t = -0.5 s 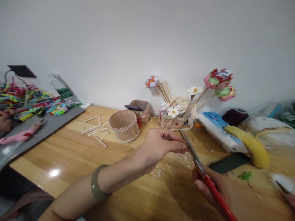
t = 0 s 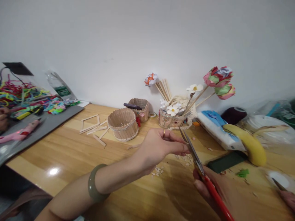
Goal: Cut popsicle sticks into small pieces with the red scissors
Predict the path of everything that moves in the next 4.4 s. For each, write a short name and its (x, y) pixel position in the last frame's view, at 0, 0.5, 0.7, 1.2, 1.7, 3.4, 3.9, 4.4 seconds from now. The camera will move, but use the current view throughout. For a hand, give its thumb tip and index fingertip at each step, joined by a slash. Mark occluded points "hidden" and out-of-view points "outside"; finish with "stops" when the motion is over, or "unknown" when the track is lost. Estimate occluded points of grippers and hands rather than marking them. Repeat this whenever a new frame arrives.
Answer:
red and yellow scissors: (202, 172) (205, 173) (238, 160) (244, 168) (252, 172) (204, 172) (217, 170) (230, 166)
small wooden piece: (188, 147) (190, 150) (194, 157) (198, 168) (199, 166) (187, 145) (180, 138) (193, 163)
left hand: (193, 149)/(190, 146) (195, 147)/(187, 146) (194, 159)/(195, 155) (198, 168)/(195, 165) (201, 167)/(197, 167) (190, 145)/(187, 146) (183, 138)/(180, 139) (196, 161)/(193, 161)
right hand: (187, 175)/(196, 189) (191, 174)/(208, 198) (199, 166)/(203, 176) (198, 165)/(204, 170) (199, 164)/(205, 169) (190, 177)/(202, 192) (199, 177)/(209, 189) (192, 170)/(199, 170)

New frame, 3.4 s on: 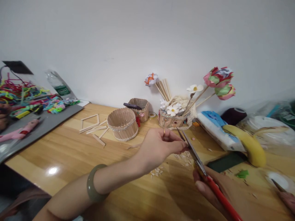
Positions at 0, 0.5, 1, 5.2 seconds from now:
red and yellow scissors: (203, 172) (216, 170) (229, 166) (218, 169)
small wooden piece: (187, 145) (179, 138) (192, 163) (187, 146)
left hand: (189, 145)/(186, 146) (182, 138)/(179, 139) (195, 161)/(192, 161) (188, 144)/(187, 145)
right hand: (189, 177)/(201, 192) (198, 177)/(208, 189) (191, 170)/(198, 170) (201, 168)/(207, 187)

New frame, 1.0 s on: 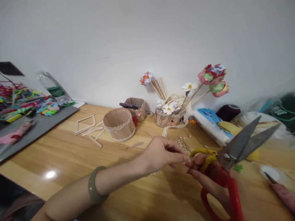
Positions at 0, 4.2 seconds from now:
red and yellow scissors: (224, 162) (213, 165)
small wooden piece: (188, 160) (182, 144)
left hand: (191, 159)/(188, 159) (183, 142)/(182, 143)
right hand: (188, 167)/(194, 167) (197, 166)/(203, 184)

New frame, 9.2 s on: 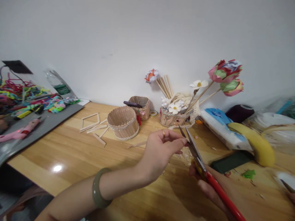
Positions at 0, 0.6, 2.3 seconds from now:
right hand: (195, 179)/(192, 181) (201, 183)/(196, 184) (189, 181)/(198, 188)

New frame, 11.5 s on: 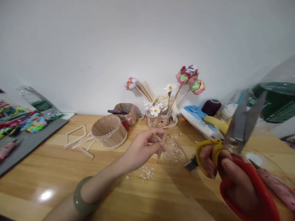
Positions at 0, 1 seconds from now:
wooden popsicle stick: (160, 150) (171, 149)
left hand: (164, 145)/(167, 139) (177, 152)/(171, 151)

